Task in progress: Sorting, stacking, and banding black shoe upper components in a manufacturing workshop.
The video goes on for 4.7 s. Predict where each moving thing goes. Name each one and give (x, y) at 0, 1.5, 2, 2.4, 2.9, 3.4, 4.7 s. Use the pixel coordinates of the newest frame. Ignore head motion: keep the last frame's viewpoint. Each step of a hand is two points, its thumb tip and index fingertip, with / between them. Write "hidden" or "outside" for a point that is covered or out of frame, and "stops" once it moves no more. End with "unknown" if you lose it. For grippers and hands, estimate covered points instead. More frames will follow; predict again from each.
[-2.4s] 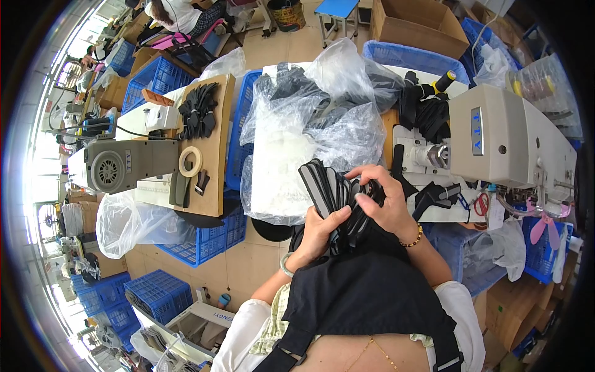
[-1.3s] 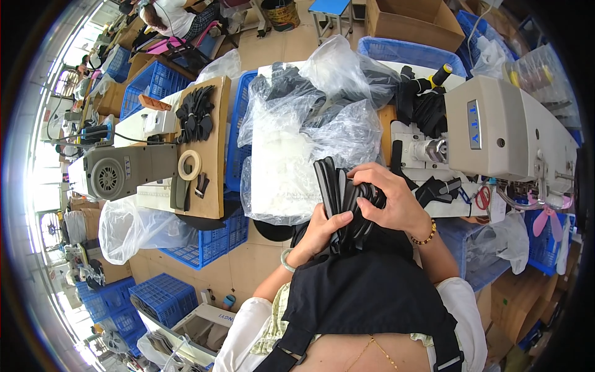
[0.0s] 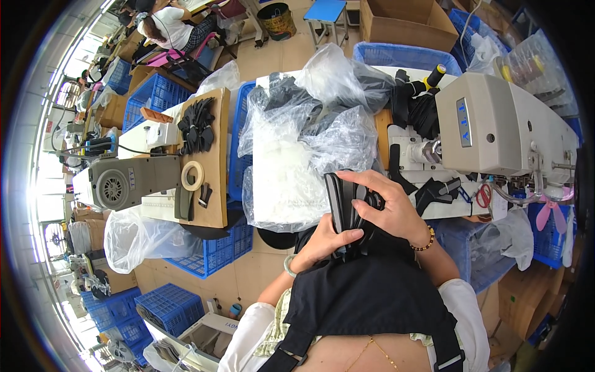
stack of black shoe pieces with grey strips: (350, 210) (344, 204) (331, 200) (332, 201) (329, 204) (332, 203) (336, 205)
right hand: (360, 202)/(344, 176) (359, 174)/(360, 153) (343, 195)/(355, 167) (345, 202)/(346, 171) (347, 197)/(354, 166) (357, 192)/(340, 182) (356, 186)/(343, 179)

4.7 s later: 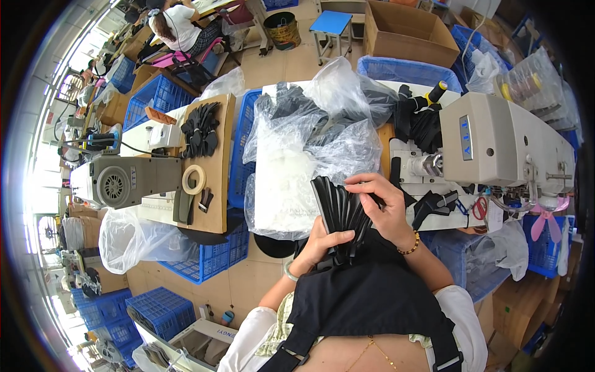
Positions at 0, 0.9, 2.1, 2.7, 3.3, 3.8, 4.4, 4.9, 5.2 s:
stack of black shoe pieces with grey strips: (342, 214) (345, 216) (354, 221) (345, 213) (334, 212) (335, 205) (322, 206) (315, 203) (327, 204)
left hand: (348, 234)/(351, 210) (349, 243)/(354, 213) (362, 251)/(361, 233) (357, 235)/(358, 213) (320, 201)/(343, 190) (319, 194)/(350, 190) (320, 201)/(334, 195) (302, 199)/(330, 183) (318, 199)/(333, 194)
right hand: (362, 196)/(351, 188) (357, 206)/(346, 182) (360, 201)/(358, 187) (373, 178)/(366, 164) (378, 188)/(382, 193) (353, 183)/(351, 184) (411, 198)/(412, 197) (448, 184)/(451, 183) (451, 182)/(455, 181)

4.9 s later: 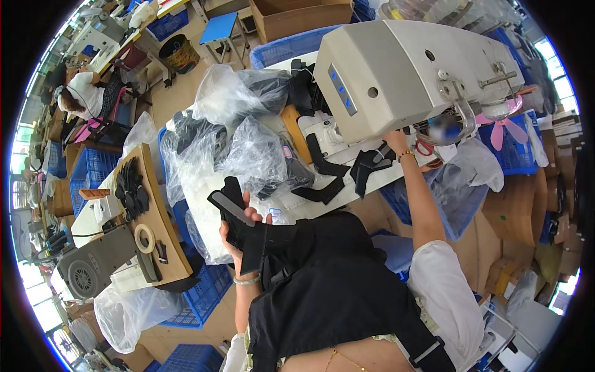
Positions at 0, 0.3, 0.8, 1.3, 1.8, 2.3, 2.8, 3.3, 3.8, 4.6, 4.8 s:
stack of black shoe pieces with grey strips: (240, 219) (248, 215) (241, 215) (235, 214) (236, 214) (195, 208) (226, 212) (200, 218) (215, 205) (221, 198) (232, 203)
white rubber band: hidden hidden hidden hidden (237, 228) (256, 210) (237, 198) (209, 234) (232, 228) (223, 199) (231, 190)
left hand: (224, 221)/(247, 193) (238, 215)/(252, 202) (238, 221)/(254, 203) (270, 216)/(269, 197) (276, 231)/(269, 208) (241, 206)/(234, 194) (279, 224)/(274, 203) (236, 215)/(243, 192) (267, 201)/(256, 187) (242, 195)/(249, 184) (219, 214)/(237, 197)
right hand: (382, 134)/(386, 132) (385, 131)/(389, 128) (392, 126)/(394, 122) (295, 201)/(284, 169) (269, 222)/(244, 178) (288, 180)/(277, 179) (250, 198)/(248, 164) (270, 221)/(267, 213) (273, 206)/(261, 148) (258, 221)/(253, 179) (267, 215)/(261, 178)

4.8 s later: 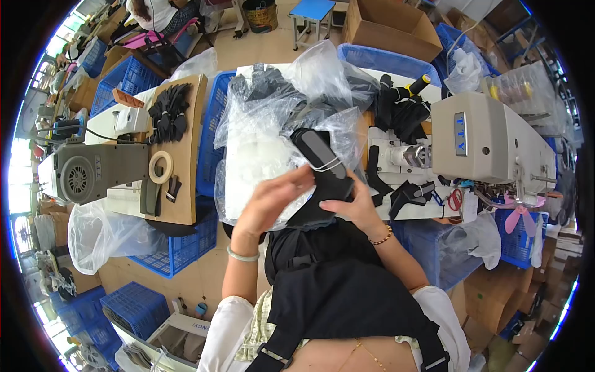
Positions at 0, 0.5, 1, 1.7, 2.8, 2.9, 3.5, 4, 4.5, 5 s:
stack of black shoe pieces with grey strips: (324, 177) (381, 199) (314, 198) (346, 205) (292, 178) (282, 170) (251, 151) hidden hidden hidden
white rubber band: (327, 165) (382, 196) (309, 188) (348, 199) hidden hidden (248, 151) hidden hidden hidden
clear plastic bag: (249, 181) (256, 193) (278, 205) (188, 174) (253, 163) (266, 156) (248, 151) (248, 145) (256, 154) (256, 160)
banded bundle of black shoe pieces: (409, 121) (409, 121) (409, 121) (409, 121) (409, 121) (409, 121) (417, 116) (266, 163) (248, 147) hidden
banded bundle of black shoe pieces: (385, 110) (385, 110) (385, 110) (385, 110) (385, 110) (385, 110) (385, 110) (385, 110) (388, 107) (287, 153)
left hand: (286, 181)/(306, 172) (313, 198)/(299, 200) (279, 214)/(274, 209) (222, 196)/(216, 182) (312, 216)/(315, 199) (296, 209)/(305, 195) (181, 124)/(213, 105) (199, 128)/(225, 110) (190, 132)/(209, 113) (185, 118)/(211, 100)
right hand: (325, 202)/(330, 165) (403, 220)/(377, 196) (334, 207)/(319, 193) (366, 218)/(317, 188) (295, 170)/(290, 160) (285, 177)/(283, 167) (412, 109)/(439, 116) (279, 151)/(268, 152) (373, 117)/(395, 98) (319, 185)/(326, 146)

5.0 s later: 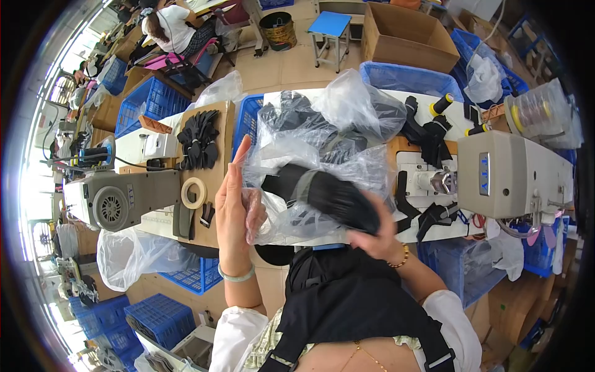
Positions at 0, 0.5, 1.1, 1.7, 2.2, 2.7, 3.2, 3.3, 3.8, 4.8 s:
clear plastic bag: (293, 203) (290, 195) (283, 206) (283, 206) (263, 217) (260, 220) (262, 212) (269, 211) (270, 203) (264, 211)
banded bundle of black shoe pieces: (321, 193) (283, 192) hidden hidden hidden hidden hidden hidden hidden hidden
banded bundle of black shoe pieces: (433, 147) (437, 141) (332, 199) (292, 196) (278, 207) (270, 216) (274, 218) hidden hidden hidden
banded bundle of black shoe pieces: (437, 129) (437, 129) (437, 129) (437, 129) (437, 129) (437, 129) (437, 129) (437, 129) (433, 126) (283, 207)
left hand: (224, 169)/(245, 146) (225, 180)/(241, 154) (222, 173)/(244, 147) (255, 201)/(241, 159) (212, 219)/(200, 184) (212, 230)/(200, 209) (187, 197)/(192, 190) (184, 199)/(190, 192) (213, 217)/(191, 201) (212, 196)/(209, 178)
right hand: (351, 221)/(356, 184) (423, 118)/(448, 117) (321, 216)/(340, 170) (295, 209)/(296, 176) (301, 213)/(309, 211) (284, 205)/(284, 208) (313, 183)/(316, 186) (319, 192)/(321, 195) (426, 126)/(440, 132) (288, 221)/(289, 199)

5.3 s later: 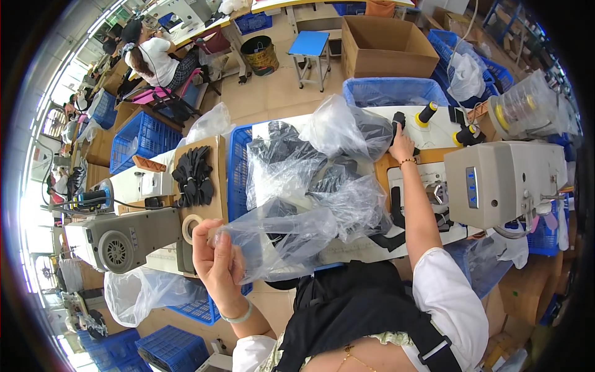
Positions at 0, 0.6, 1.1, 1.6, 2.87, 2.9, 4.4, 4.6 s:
clear plastic bag: (277, 242) (267, 236) (266, 242) (269, 255) (313, 253) stops
banded bundle of black shoe pieces: (400, 130) (287, 266) (279, 243) (298, 254) hidden hidden hidden hidden
clear plastic bag of black pieces: (353, 204) (353, 204) (353, 204) (353, 204) (359, 224) (360, 228) (361, 187) (358, 190)
left hand: (222, 233)/(219, 221) (218, 231)/(214, 210) (190, 254)/(185, 242) (195, 260)/(195, 253) (326, 200)/(324, 193) (324, 202)/(325, 199) (312, 150)/(330, 148) (327, 155)/(340, 154)
right hand: (390, 144)/(401, 125) (319, 288)/(306, 252) (290, 268)/(305, 258) (305, 279)/(312, 274) (389, 201)/(400, 214) (393, 210)/(403, 223) (392, 188)/(390, 171) (356, 210)/(350, 188)

